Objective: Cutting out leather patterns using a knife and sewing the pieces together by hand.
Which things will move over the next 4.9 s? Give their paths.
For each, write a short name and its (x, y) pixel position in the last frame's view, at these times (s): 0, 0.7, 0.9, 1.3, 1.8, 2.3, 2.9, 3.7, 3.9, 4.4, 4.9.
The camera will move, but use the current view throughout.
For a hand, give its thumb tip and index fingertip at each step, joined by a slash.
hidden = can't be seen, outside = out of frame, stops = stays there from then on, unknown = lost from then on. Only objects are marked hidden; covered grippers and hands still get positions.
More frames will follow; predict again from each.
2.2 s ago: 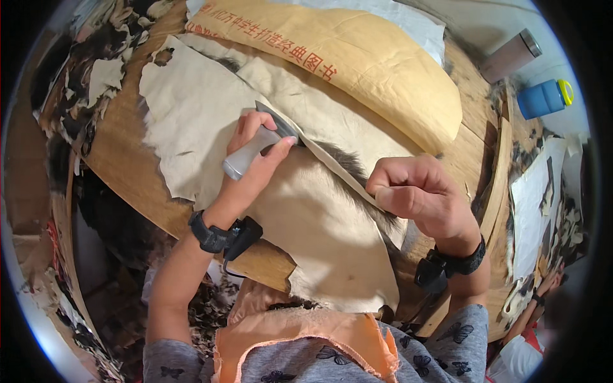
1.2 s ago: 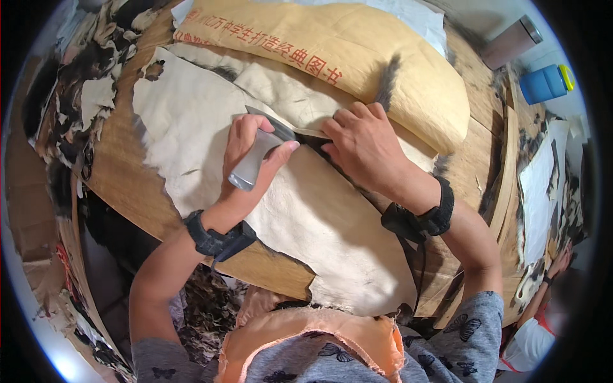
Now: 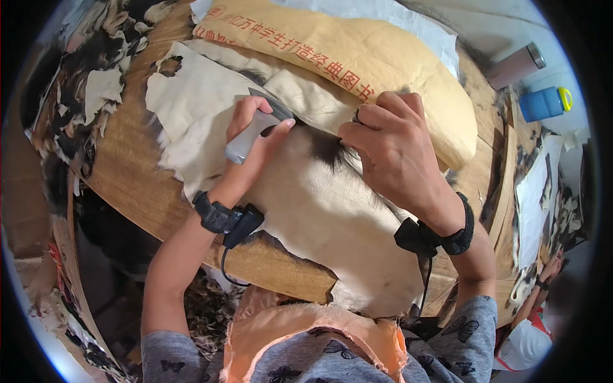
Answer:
silver fan-bladed leather knife: (257, 124) (245, 117) (250, 124) (394, 222) (469, 180) (458, 200) stops
narrow furry hide strip: (333, 144) (394, 161) (412, 200) hidden hidden hidden hidden hidden hidden hidden hidden
white and brown paper pattern: (345, 57) (345, 57) (345, 57) (345, 57) (345, 57) (373, 66) (373, 62) (398, 88) (375, 115) (333, 143) (312, 108)
long wooden ruler: (506, 182) (506, 182) (506, 182) (506, 182) (506, 182) (506, 182) (506, 204) (516, 230) (510, 222) stops
left hand: (287, 125)/(265, 112) (269, 104)/(254, 103) (287, 107)/(282, 108) (417, 235)/(397, 233) (411, 128)/(403, 105) (350, 23)/(337, 20) (333, 6)/outside (228, 20)/(235, 11) (219, 92)/(227, 78) (243, 189)/(262, 187) (264, 196)/(274, 191)
right hand: (366, 145)/(351, 140) (429, 174)/(420, 168) (444, 228)/(435, 216) (429, 295)/(459, 267) (462, 182)/(464, 175) (465, 202)/(473, 192) (478, 250)/(485, 249) (482, 244)/(485, 242) (483, 247)/(486, 243) (485, 226)/(487, 226) (497, 241)/(497, 237)

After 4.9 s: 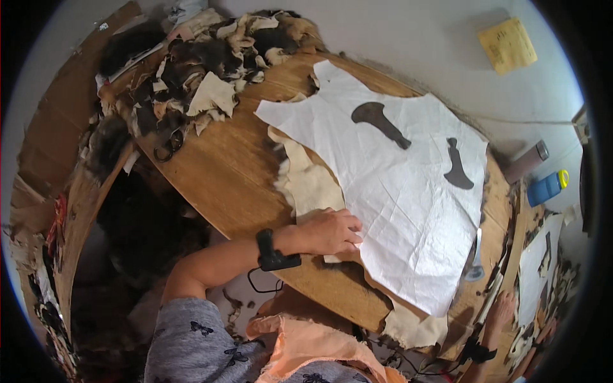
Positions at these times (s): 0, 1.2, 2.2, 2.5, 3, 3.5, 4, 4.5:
white and brown paper pattern: (397, 182) (394, 192) (390, 200) (389, 197) (382, 198) (388, 208) (388, 202) (400, 207)
needle with white thread: hidden hidden (451, 313) (441, 301) (445, 296) (448, 298) stops
left hand: (350, 236)/(358, 235) (311, 140)/(309, 119) (337, 245)/(346, 243) (333, 242)/(340, 241) (333, 241)/(338, 241) (332, 244)/(339, 241) (325, 252)/(339, 251) (330, 249)/(341, 249)
right hand: (502, 300)/(502, 297) (440, 272)/(442, 272) (460, 315)/(459, 308) (440, 306)/(441, 307) (446, 300)/(447, 300) (447, 302)/(450, 304) (446, 303)/(448, 304) (444, 315)/(451, 306)

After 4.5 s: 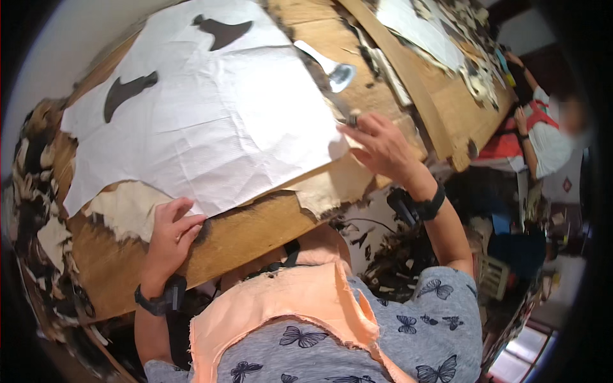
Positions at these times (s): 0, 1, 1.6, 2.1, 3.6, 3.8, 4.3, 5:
white and brown paper pattern: (211, 120) (194, 58) (203, 70) stops
needle with white thread: (345, 126) (324, 10) (345, 10) (211, 119) (211, 124) (211, 122) (202, 118) (200, 115)
cream hide piece with a hole: (326, 187) (326, 187) (326, 187) (326, 187) (326, 187) (326, 187) (203, 187) (200, 182)
left hand: (195, 227)/(200, 216) (93, 231)/(94, 228) (157, 126)/(160, 121) (189, 131)/(188, 131) (191, 136)/(193, 121) (192, 137)/(193, 123) (193, 129)/(193, 122) (194, 129)/(198, 123)
right hand: (357, 144)/(352, 132) (320, 11)/(328, 12) (347, 13)/(342, 8) (216, 119)/(216, 117) (218, 129)/(216, 124) (221, 129)/(216, 122) (208, 124)/(209, 118) (208, 118)/(206, 115)

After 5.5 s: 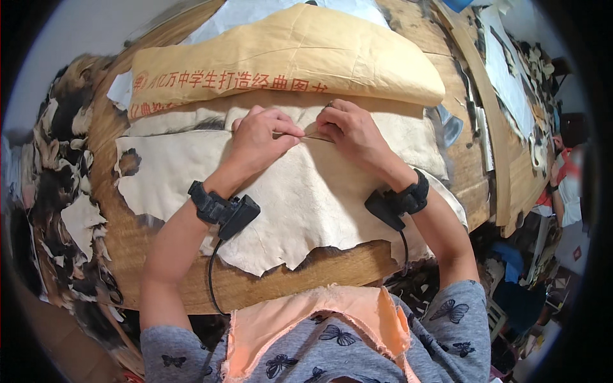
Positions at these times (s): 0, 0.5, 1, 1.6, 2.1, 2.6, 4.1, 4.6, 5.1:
needle with white thread: (315, 129) (306, 135) (306, 137) (288, 130) (492, 87) (577, 140) (472, 63) (335, 119) (366, 145)
cream hide piece with a hole: (283, 196) (279, 200) (279, 200) (276, 205) (290, 199) (317, 192) (298, 198) (293, 197) (289, 197)
left hand: (292, 141)/(296, 134) (291, 140)/(294, 135) (290, 142)/(296, 136) (288, 137)/(293, 130) (284, 142)/(299, 138) (297, 138)/(309, 132) (292, 144)/(301, 137) stops
right hand: (323, 127)/(324, 125) (314, 134)/(320, 121) (311, 142)/(311, 125) (309, 149)/(295, 145) (519, 79)/(511, 70) (573, 133)/(572, 125) (482, 63)/(481, 59) (345, 126)/(342, 118) (371, 151)/(372, 149)

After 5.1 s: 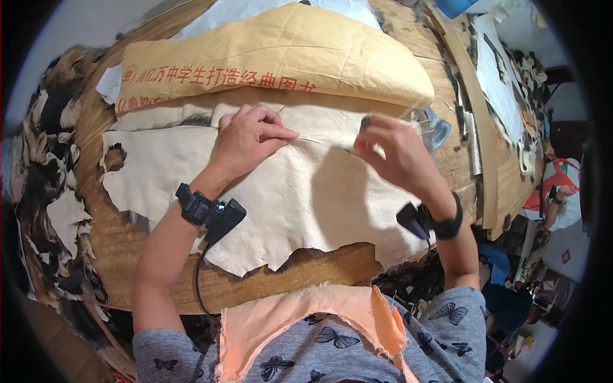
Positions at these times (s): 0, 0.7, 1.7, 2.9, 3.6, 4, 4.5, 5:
needle with white thread: (355, 146) (328, 220) (306, 167) (323, 160) (305, 165) (383, 200) (423, 207) (510, 223)
cream hide piece with a hole: (276, 196) (273, 197) (265, 198) (265, 193) (264, 191) (272, 189) stops
left hand: (283, 144)/(290, 136) (278, 142)/(290, 134) (292, 138)/(295, 129) (286, 132)/(285, 133) (282, 134)/(283, 129) (295, 138)/(298, 134) (309, 140)/(303, 149) (338, 149)/(332, 148)
right hand: (359, 152)/(360, 150) (339, 235)/(333, 231) (317, 178)/(314, 174) (333, 172)/(327, 169) (316, 177)/(307, 170) (389, 221)/(382, 213) (433, 212)/(429, 208) (515, 218)/(519, 209)

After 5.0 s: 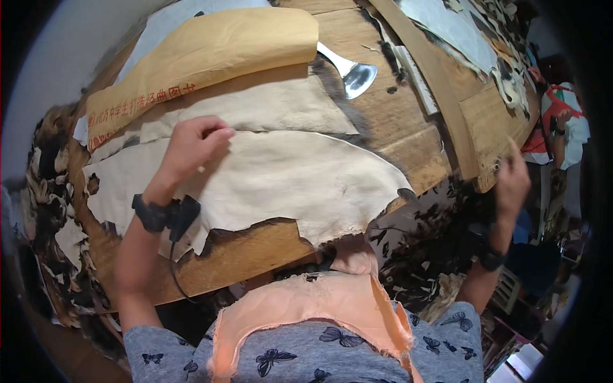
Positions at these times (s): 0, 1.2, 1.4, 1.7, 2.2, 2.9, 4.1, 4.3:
needle with white thread: (500, 163) (357, 123) (325, 130) (322, 130) (321, 127) (324, 130) (315, 126) (308, 125)
cream hide piece with a hole: (244, 182) (233, 186) (232, 187) (232, 188) (227, 185) (227, 185) (229, 183) (232, 181)
left hand: (231, 132)/(229, 132) (309, 143)/(312, 126) (311, 145)/(312, 129) (310, 142)/(311, 130) (309, 136)/(309, 126) (311, 141)/(315, 132) (310, 138)/(313, 132) (309, 134)/(313, 128)
right hand: (504, 154)/(507, 142) (370, 134)/(367, 137) (336, 137)/(336, 130) (330, 143)/(335, 130) (330, 136)/(333, 128) (337, 122)/(335, 117) (321, 137)/(324, 121) (325, 135)/(322, 121)

